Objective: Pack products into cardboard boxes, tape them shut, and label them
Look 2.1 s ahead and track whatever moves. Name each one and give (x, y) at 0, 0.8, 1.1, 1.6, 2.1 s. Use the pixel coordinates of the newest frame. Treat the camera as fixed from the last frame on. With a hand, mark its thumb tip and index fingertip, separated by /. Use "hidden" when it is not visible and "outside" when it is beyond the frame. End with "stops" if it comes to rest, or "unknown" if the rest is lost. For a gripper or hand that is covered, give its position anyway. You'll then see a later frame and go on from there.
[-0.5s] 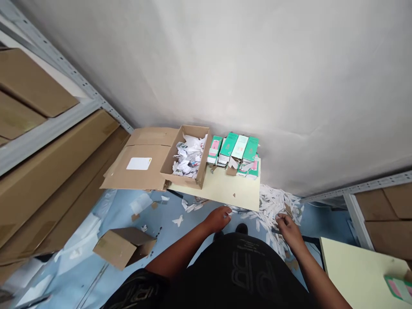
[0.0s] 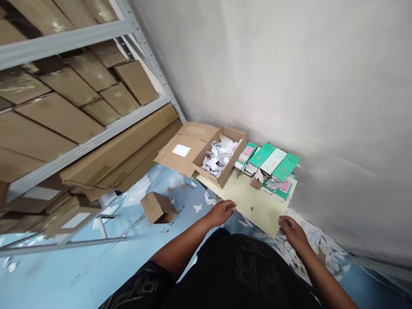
brown cardboard shipping box with white label: (185, 149) (177, 147) (174, 147) (170, 141) (176, 148)
right hand: (279, 219)/(278, 219) (227, 199)/(231, 200) (215, 193)/(219, 194) (203, 185)/(207, 185) (184, 176)/(190, 178)

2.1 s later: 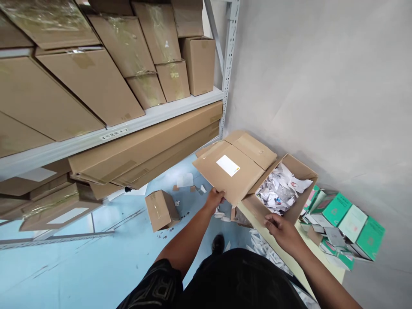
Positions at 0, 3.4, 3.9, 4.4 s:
brown cardboard shipping box with white label: (234, 165) hidden outside hidden
left hand: (227, 190)/(222, 190) outside outside unknown

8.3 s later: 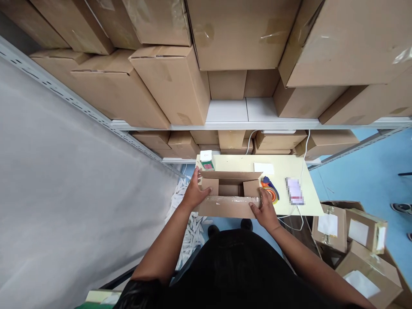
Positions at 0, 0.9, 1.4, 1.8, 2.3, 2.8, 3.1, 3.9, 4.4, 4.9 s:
blue and orange tape dispenser: (270, 191) (275, 185) (231, 188) (219, 190) (217, 194) stops
brown cardboard shipping box with white label: (230, 194) (229, 197) (219, 206) (218, 206) (221, 205) (223, 203) (225, 203) (230, 201) (224, 201) (226, 200)
left hand: (209, 188)/(198, 168) (215, 194)/(218, 192) (207, 192)/(216, 197) (205, 192)/(210, 196) (206, 191)/(209, 197) (202, 191)/(204, 194) (196, 191)/(199, 194) (203, 193)/(207, 193) (201, 203)/(204, 191) (218, 204)/(208, 184)
right hand: (251, 202)/(258, 188) (279, 187)/(283, 186) (239, 195)/(233, 179) (229, 196)/(221, 181) (227, 199)/(219, 184) (224, 199)/(215, 185) (224, 200)/(215, 184) (228, 200)/(220, 184) (227, 200)/(219, 184) (224, 200)/(219, 182)

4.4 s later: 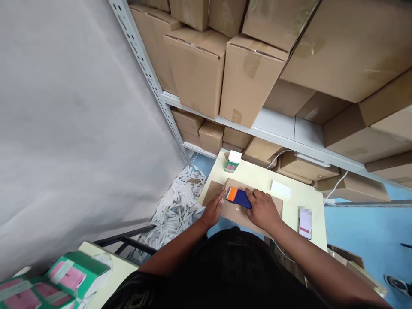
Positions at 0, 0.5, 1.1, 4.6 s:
blue and orange tape dispenser: (239, 197) (239, 195) (280, 207) (299, 220)
brown cardboard shipping box with white label: (245, 207) (245, 206) (252, 207) (252, 226)
left hand: (222, 200)/(226, 190) (235, 207)/(232, 184) (236, 205)/(233, 185) (215, 208)/(223, 205)
right hand: (249, 208)/(245, 189) (246, 206)/(245, 187) (294, 221)/(286, 197) (288, 218)/(277, 216)

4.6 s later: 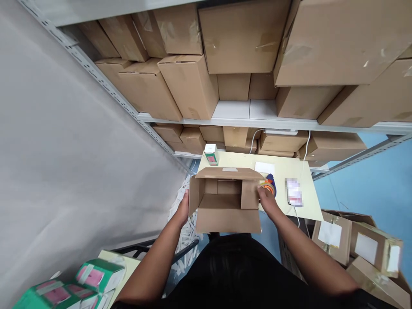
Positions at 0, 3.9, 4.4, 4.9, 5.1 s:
brown cardboard shipping box with white label: (227, 200) outside outside (177, 296) (197, 265)
small crumpled white paper scrap: hidden outside outside (165, 303) (189, 263)
left hand: (187, 189)/(201, 189) outside outside outside outside
right hand: (258, 186)/(254, 188) outside outside (208, 299)/(209, 286) (228, 268)/(227, 260)

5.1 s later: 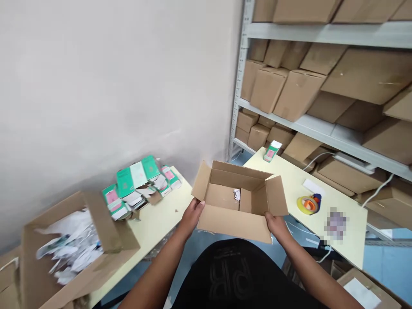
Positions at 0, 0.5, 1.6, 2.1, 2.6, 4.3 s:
brown cardboard shipping box with white label: (237, 201) (279, 183) (275, 170) (275, 170) (273, 170) (281, 178)
green and white product carton: (272, 151) (272, 151) (272, 147) (280, 130) (282, 171) (277, 176)
small crumpled white paper scrap: (236, 194) (281, 180) (281, 167) (281, 167) hidden hidden
left hand: (205, 201)/(206, 197) (261, 171)/(258, 172) (283, 144)/(279, 139) (282, 123)/(277, 118) (283, 155)/(276, 155) (259, 167)/(256, 172)
right hand: (266, 212)/(262, 211) (305, 197)/(300, 200) (306, 195)/(313, 201) (309, 184)/(312, 189) (304, 179)/(302, 181) (301, 183)/(299, 184)

